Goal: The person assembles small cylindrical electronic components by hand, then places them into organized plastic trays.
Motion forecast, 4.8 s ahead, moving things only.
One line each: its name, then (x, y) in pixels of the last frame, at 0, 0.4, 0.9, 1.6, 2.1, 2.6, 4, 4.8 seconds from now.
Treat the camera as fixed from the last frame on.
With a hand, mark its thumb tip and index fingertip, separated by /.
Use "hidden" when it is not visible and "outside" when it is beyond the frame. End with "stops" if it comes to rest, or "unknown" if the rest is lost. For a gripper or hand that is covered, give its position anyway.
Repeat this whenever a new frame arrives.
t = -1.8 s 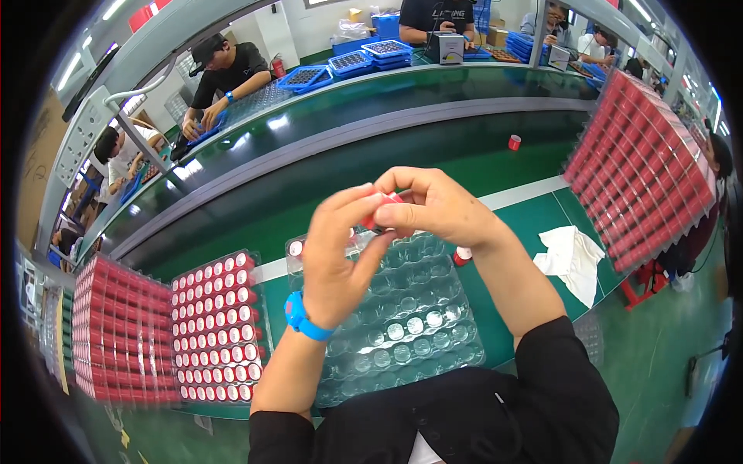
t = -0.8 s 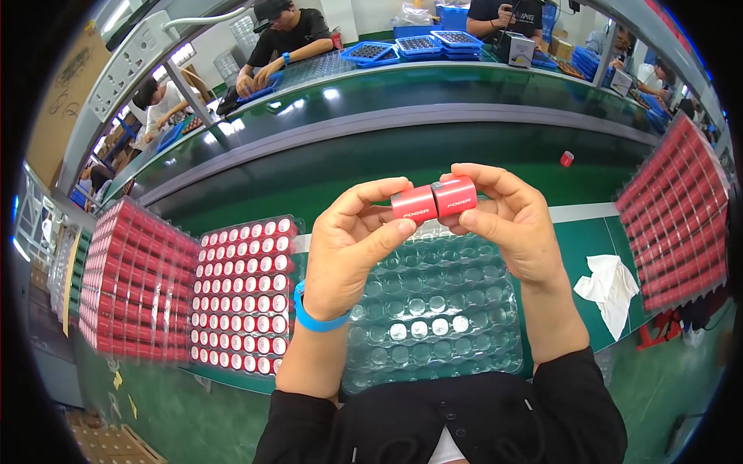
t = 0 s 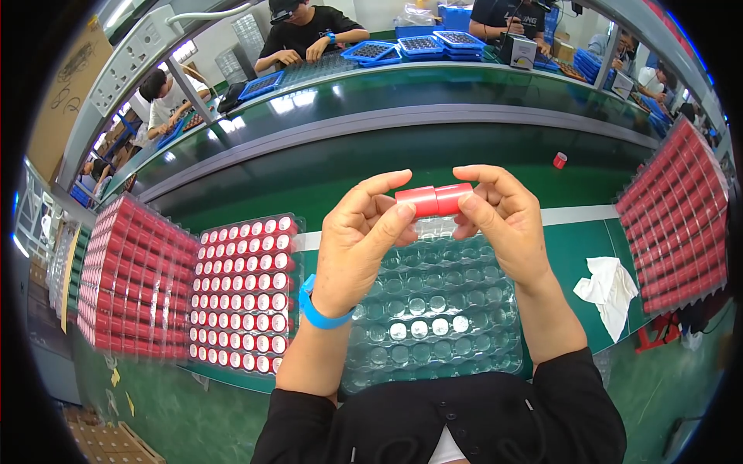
red cylindrical component with white end: (416, 202) (410, 199) (418, 204) (424, 198) (428, 209) (429, 214) hidden (421, 213)
red cylindrical component with white end: (454, 198) (439, 196) (450, 203) (443, 205) (443, 205) (450, 212) hidden (438, 212)
red cylindrical component with white end: (560, 160) (560, 160) (560, 160) (560, 160) (560, 160) (560, 160) (460, 217) (382, 183)
left hand: (405, 208)/(405, 175) (414, 206)/(411, 184) (430, 224)/(421, 189) (424, 219)/(431, 200) (416, 182)/(429, 205) (421, 192)/(427, 212) (461, 233)/(456, 202) (387, 191)/(377, 165)
right hand: (468, 199)/(456, 175) (460, 204)/(449, 176) (455, 222)/(455, 183) (445, 223)/(452, 206) (440, 161)/(450, 194) (445, 175)/(447, 198) (472, 226)/(462, 198) (441, 211)/(448, 210)

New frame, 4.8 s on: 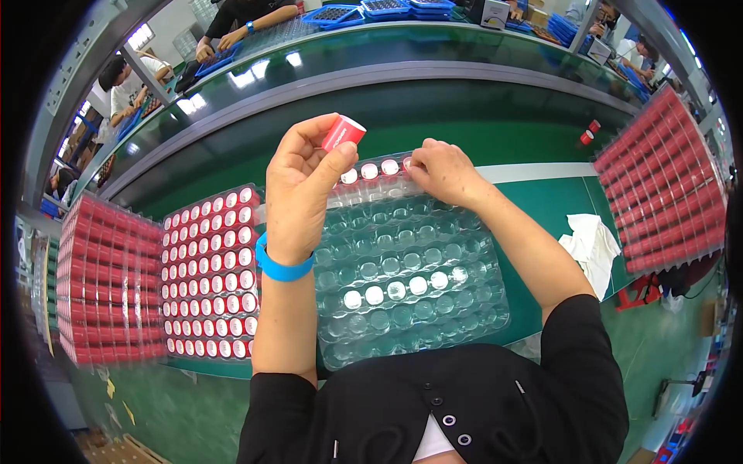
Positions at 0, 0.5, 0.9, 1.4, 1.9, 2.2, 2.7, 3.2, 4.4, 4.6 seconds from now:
red cylindrical component with white end: (344, 135) (362, 140) (405, 163) (384, 153) (394, 154) (384, 151) (387, 148) (388, 151) (396, 158) (398, 154)
red cylindrical component with white end: hidden (510, 214) (518, 177) (429, 152) (431, 154) (427, 150) (429, 145) (430, 149) stops
left hand: (350, 145)/(338, 120) (354, 148)/(348, 123) (405, 183)/(402, 141) (394, 179)/(381, 137) (399, 180)/(388, 139) (393, 174)/(380, 132) (390, 177)/(376, 130) (384, 162)/(376, 130) (404, 179)/(392, 140) (402, 177)/(397, 144)
right hand: (411, 168)/(418, 166) (507, 195)/(503, 174) (518, 190)/(516, 163) (438, 174)/(420, 128) (444, 150)/(423, 128) (437, 162)/(419, 129) (434, 168)/(423, 116) (436, 155)/(427, 128) (419, 174)/(433, 146) (421, 171)/(428, 152)

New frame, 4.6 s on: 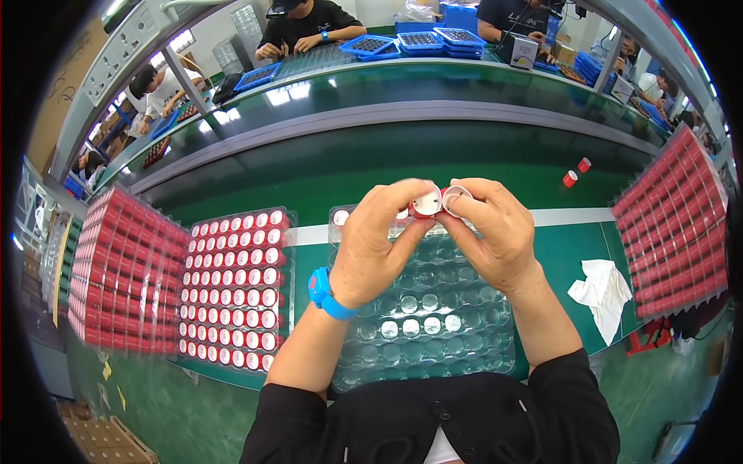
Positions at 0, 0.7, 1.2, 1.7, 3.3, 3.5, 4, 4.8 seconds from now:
red cylindrical component with white end: (426, 201) (420, 213) (437, 216) (456, 200) (488, 212) stops
red cylindrical component with white end: (455, 201) (445, 216) (454, 225) (477, 203) (505, 212) stops
red cylindrical component with white end: (512, 266) (512, 266) (512, 266) (512, 266) (519, 169) (513, 197) (506, 196) (483, 193)
red cylindrical component with white end: (570, 179) (570, 179) (570, 179) (570, 179) (509, 168) (517, 204) (465, 197) (453, 196)
left hand: (428, 221)/(426, 190) (414, 195)/(422, 206) (417, 188)/(437, 218) (458, 210)/(453, 191) (390, 215)/(366, 181) (462, 233)/(457, 189) (432, 209)/(437, 184) (421, 195)/(431, 175)
right hand: (445, 216)/(453, 200) (444, 199)/(448, 211) (446, 192)/(452, 217) (471, 207)/(478, 192) (497, 171)/(505, 163) (476, 204)/(472, 185) (503, 215)/(489, 173) (488, 211)/(479, 167)

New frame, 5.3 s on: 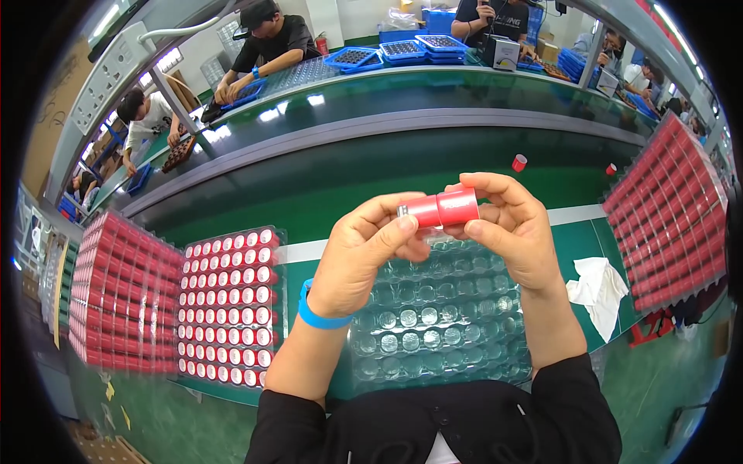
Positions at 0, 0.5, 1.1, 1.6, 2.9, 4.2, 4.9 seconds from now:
red cylindrical component with white end: (457, 206) (459, 211) (461, 203) (487, 174) (462, 197) (449, 210) (442, 207)
red cylindrical component with white end: (419, 212) (419, 217) (423, 212) (454, 231) (426, 206) (419, 214) (411, 219)
left hand: (410, 220)/(414, 192) (420, 230)/(419, 191) (425, 236)/(416, 195) (449, 258)/(443, 216) (422, 225)/(412, 180) (427, 232)/(419, 192) (432, 215)/(430, 212)
right hand: (472, 225)/(463, 178) (468, 232)/(463, 185) (469, 224)/(465, 181) (492, 186)/(488, 164) (470, 213)/(467, 167) (444, 228)/(457, 192) (456, 211)/(453, 202)

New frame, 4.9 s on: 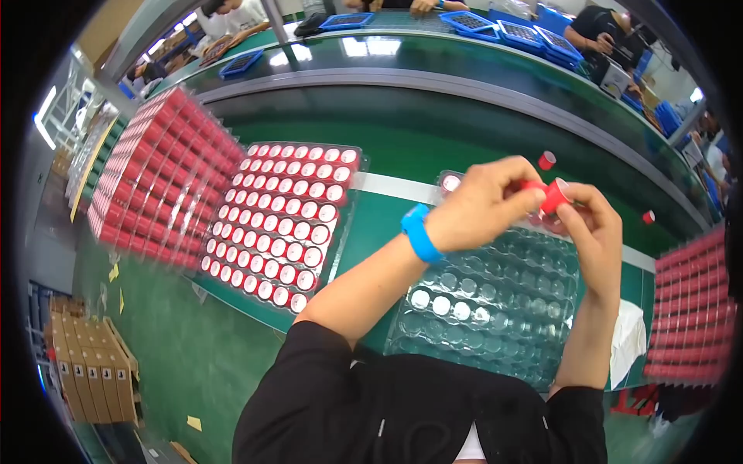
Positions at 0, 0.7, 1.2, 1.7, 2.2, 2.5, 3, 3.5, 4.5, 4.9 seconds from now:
red cylindrical component with white end: (556, 195) (527, 221) (485, 201) (471, 209) (488, 209) (488, 209) (488, 209) (488, 209) hidden hidden
red cylindrical component with white end: (533, 193) (514, 209) (452, 197) (453, 204) (468, 201) stops
red cylindrical component with white end: (547, 160) (547, 160) (547, 160) (547, 160) (547, 160) (547, 160) (516, 138) hidden hidden hidden
red cylindrical component with white end: (649, 217) (649, 217) (649, 217) (649, 217) (637, 212) (620, 189) (613, 194) (594, 208) (593, 216) (592, 215)
left hand: (543, 198)/(539, 195) (502, 174)/(506, 207) (455, 206)/(454, 185) (450, 204)/(446, 172) (447, 167)/(450, 164) (450, 168)/(453, 163) (458, 172)/(457, 163) (572, 224)/(585, 184) unknown
right hand: (562, 204)/(561, 194) (531, 191)/(520, 214) (482, 206)/(482, 187) (481, 218)/(489, 191) (629, 210)/(642, 197) (611, 192)/(611, 189) (482, 146)/(498, 139) (583, 208)/(575, 196) (606, 239)/(606, 209) (602, 238)/(602, 211)

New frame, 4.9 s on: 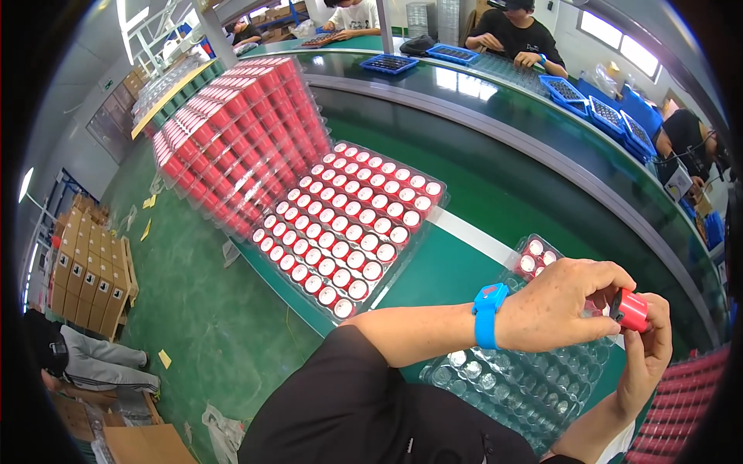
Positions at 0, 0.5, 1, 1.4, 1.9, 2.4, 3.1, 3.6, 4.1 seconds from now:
red cylindrical component with white end: hidden hidden (665, 285) (669, 295) (662, 291) (666, 290) (651, 290) (659, 294) (652, 292)
red cylindrical component with white end: (630, 310) (631, 313) (670, 296) (666, 304) (667, 301) (669, 298) (666, 300) (673, 307) (670, 305)
left hand: (615, 334)/(627, 289) (613, 333)/(627, 286) (600, 300)/(610, 261) (600, 280)/(604, 259) (593, 290)/(603, 256) (595, 288)/(604, 253) (597, 290)/(603, 271) (595, 298)/(608, 265) (588, 293)/(601, 262)
right hand: (632, 331)/(639, 308) (632, 338)/(642, 312) (641, 313)/(653, 275) (628, 303)/(632, 273) (616, 308)/(628, 270) (619, 302)/(632, 268) (610, 307)/(620, 274) (606, 301)/(635, 279) (599, 301)/(633, 294)

